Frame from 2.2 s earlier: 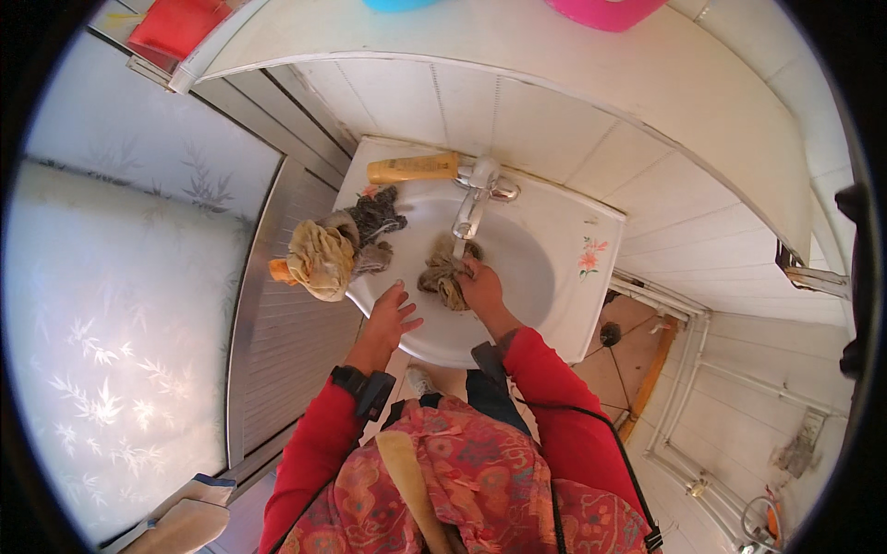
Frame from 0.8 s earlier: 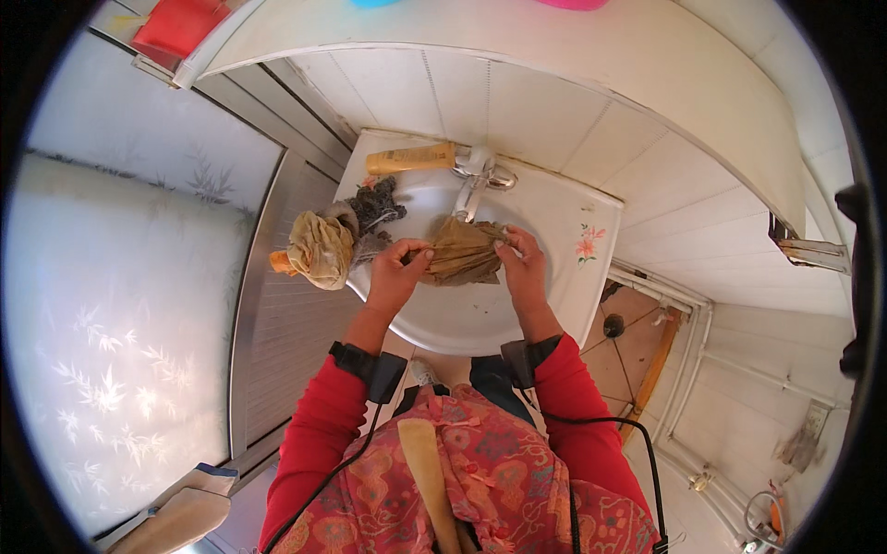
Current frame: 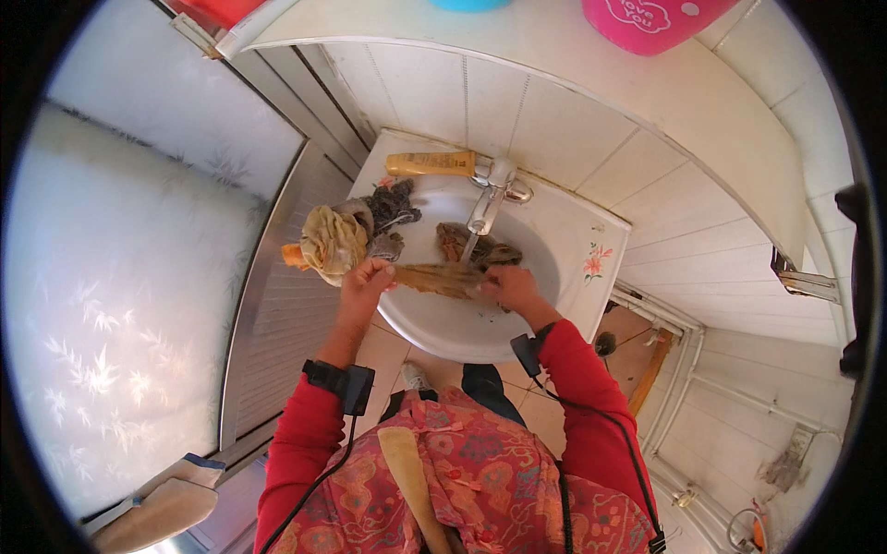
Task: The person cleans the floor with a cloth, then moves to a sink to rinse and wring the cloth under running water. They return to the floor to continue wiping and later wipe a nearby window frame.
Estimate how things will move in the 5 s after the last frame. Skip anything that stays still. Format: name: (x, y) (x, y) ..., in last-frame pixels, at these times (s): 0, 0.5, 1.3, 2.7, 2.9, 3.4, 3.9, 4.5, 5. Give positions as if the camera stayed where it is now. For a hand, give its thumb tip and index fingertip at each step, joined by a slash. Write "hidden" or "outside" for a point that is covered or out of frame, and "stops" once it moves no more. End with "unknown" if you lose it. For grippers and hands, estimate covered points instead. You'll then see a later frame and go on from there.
left hand: (388, 268)/(391, 268) (371, 233)/(376, 227) (398, 279)/(401, 268) (415, 261)/(421, 254) (406, 275)/(410, 266) (406, 258)/(411, 254) (394, 270)/(399, 268) (395, 264)/(398, 259) (384, 264)/(385, 255)
right hand: (481, 292)/(488, 276) (471, 246)/(476, 214) (486, 277)/(483, 262) (478, 300)/(483, 273) (471, 313)/(474, 293) (447, 296)/(445, 277) (464, 298)/(466, 286) (511, 289)/(517, 265) (471, 275)/(472, 264)

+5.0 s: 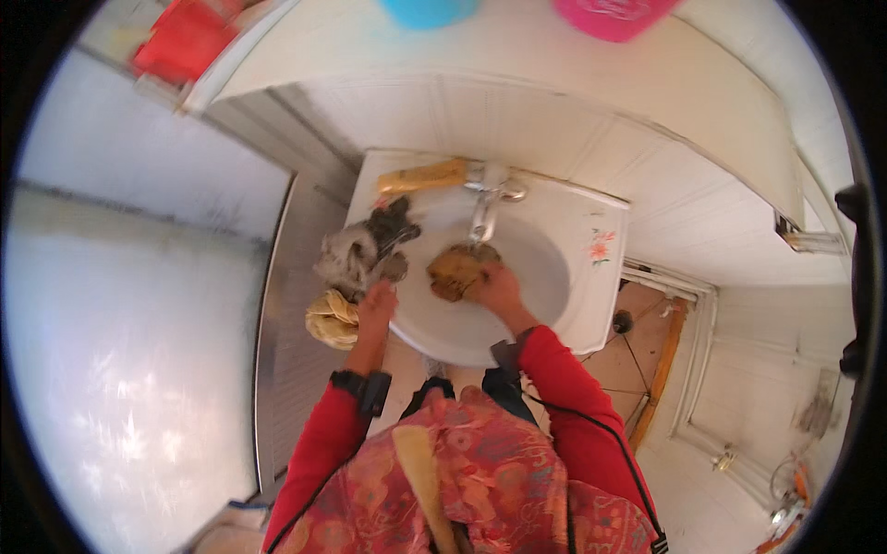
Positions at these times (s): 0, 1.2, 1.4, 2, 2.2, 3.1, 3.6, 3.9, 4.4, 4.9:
wet brown and orange cloth: (459, 271) (441, 267) (424, 262) (420, 273) (444, 285) (459, 285) (467, 273) (466, 274) (470, 275) (481, 292)
left hand: (393, 284)/(392, 275) (408, 255)/(438, 254) (404, 261)/(419, 253) (412, 271)/(418, 262) (435, 273)/(438, 272) (424, 308)/(426, 307) (419, 308)/(422, 306) (414, 300)/(420, 300) (406, 297)/(412, 296) (408, 296)/(413, 294)
right hand: (480, 280)/(480, 269) (425, 299)/(441, 279) (423, 285)/(437, 267) (425, 281)/(437, 267) (468, 279)/(471, 278) (478, 288)/(486, 264) (495, 309)/(495, 286) (512, 272)/(502, 260) (496, 285)/(504, 254) (495, 286)/(494, 280)

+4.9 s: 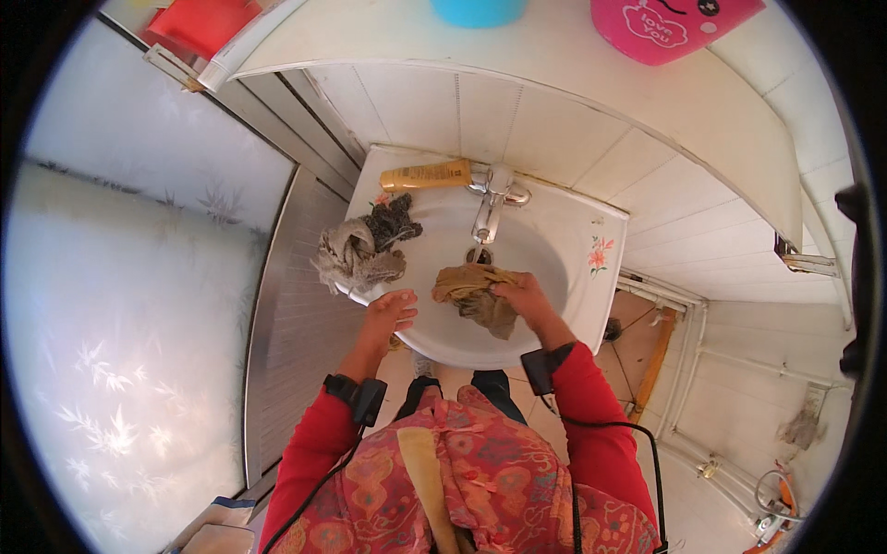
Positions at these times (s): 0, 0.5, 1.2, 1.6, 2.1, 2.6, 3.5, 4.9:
wet brown and orange cloth: (478, 294) (467, 280) (455, 277) (453, 268) (448, 295) (485, 291) (471, 285) (457, 296)
left hand: (406, 294)/(410, 293) (420, 291)/(415, 285) (445, 257)/(456, 262) (440, 255)/(444, 260) (439, 268)/(440, 269) (438, 288)/(430, 269) (382, 312)/(385, 305) (378, 307)/(384, 300)
right hand: (493, 288)/(491, 283) (484, 309)/(486, 287) (457, 276)/(464, 261) (452, 266)/(457, 261) (452, 268)/(445, 269) (535, 293)/(540, 281) (504, 304)/(500, 290) (463, 301)/(456, 288)

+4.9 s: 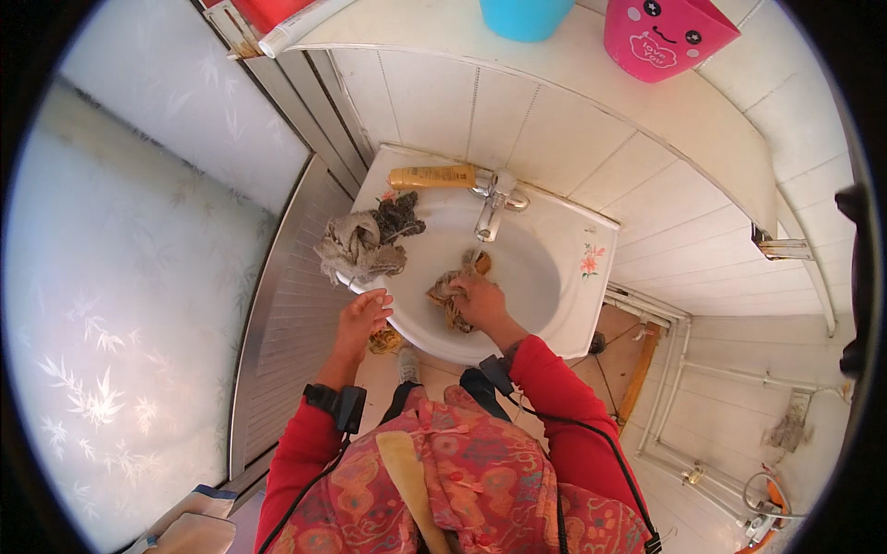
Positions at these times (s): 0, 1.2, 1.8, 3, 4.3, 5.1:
wet brown and orange cloth: (455, 294) (452, 278) (429, 293) (451, 279) (459, 267) (478, 278)
left hand: (379, 298)/(384, 292) (395, 301)/(399, 295) (402, 259)/(432, 268) (436, 253)/(441, 256) (401, 283)/(404, 279) (405, 291)/(408, 289)
right hand: (460, 298)/(454, 286) (473, 300)/(482, 271) (449, 292)/(435, 280) (451, 266)/(449, 264) (481, 279)/(481, 264) (501, 291)/(509, 268)

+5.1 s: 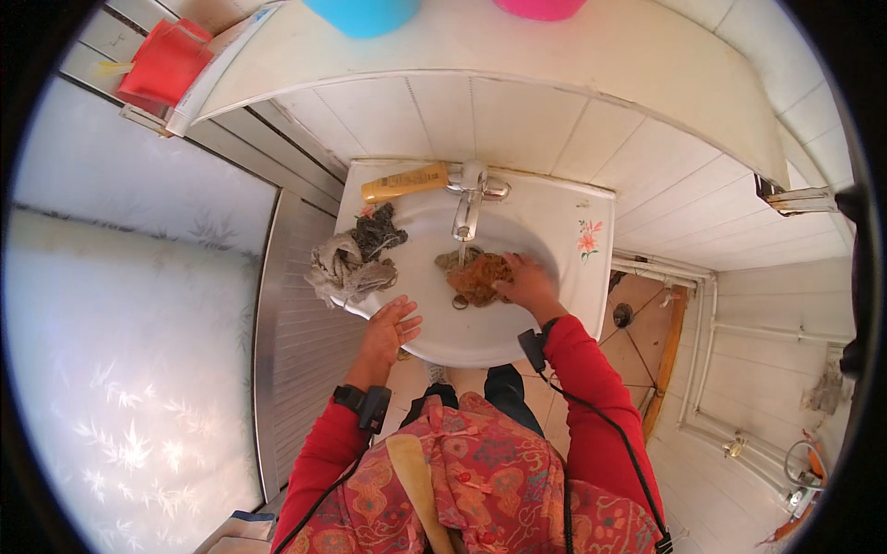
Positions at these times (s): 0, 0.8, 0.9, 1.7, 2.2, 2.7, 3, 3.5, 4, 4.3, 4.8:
wet brown and orange cloth: (475, 276) (433, 282) (433, 282) (421, 298) (439, 281) (442, 281) (483, 269) (460, 282) (467, 265) (472, 277) (472, 277)
left hand: (399, 303)/(404, 299) (403, 267)/(432, 268) (403, 269)/(431, 267) (403, 273)/(416, 275) (415, 269)/(416, 263) (371, 312)/(383, 306) (336, 393)/(344, 384) (373, 439)/(379, 432) (417, 484)/(422, 476) (449, 462)/(454, 452) (488, 425)/(493, 415)
right hand: (501, 285)/(506, 260) (422, 299)/(432, 270) (418, 297)/(431, 269) (422, 278)/(427, 271) (462, 299)/(464, 285) (467, 312)/(459, 297) (510, 275)/(514, 265) (487, 305)/(482, 286) (472, 275)/(469, 262) (396, 396)/(387, 394) (472, 361)/(471, 354)

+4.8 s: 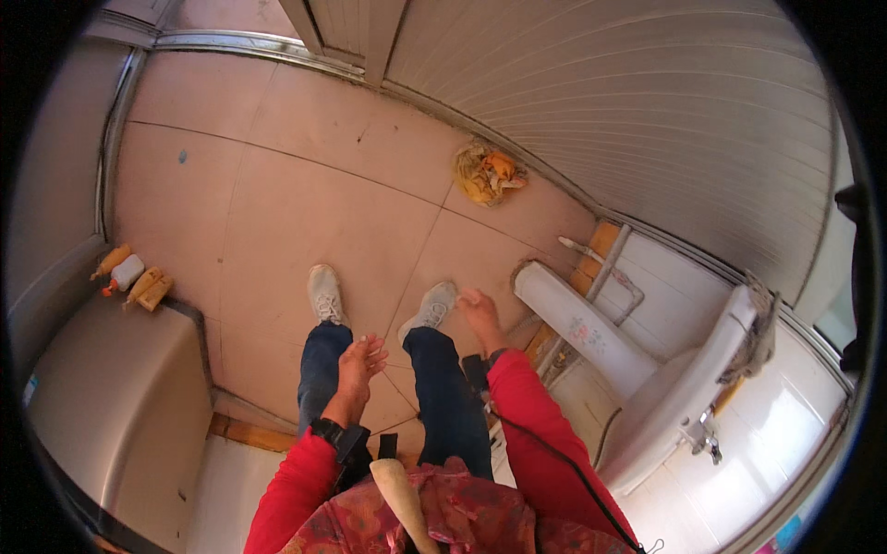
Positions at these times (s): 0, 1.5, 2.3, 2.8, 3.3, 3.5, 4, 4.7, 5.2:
wet brown and orange cloth: (646, 414) (646, 414) (646, 414) (640, 395) (634, 442) (647, 445) (644, 455) stops
pale yellow cloth with an orange end: (486, 173) (312, 294) (452, 168) (693, 195) (607, 301) (612, 305) (603, 303) (612, 299) (605, 291)
left hand: (363, 338)/(374, 338) (436, 497)/(455, 452) (702, 451)/(709, 341) unknown
right hand: (457, 297)/(461, 289) (510, 423)/(501, 352) (660, 464)/(673, 435) (609, 416)/(626, 399) (618, 449)/(630, 444) (633, 437)/(649, 431) (647, 404)/(645, 396) (647, 394)/(672, 385) (664, 394)/(663, 383)

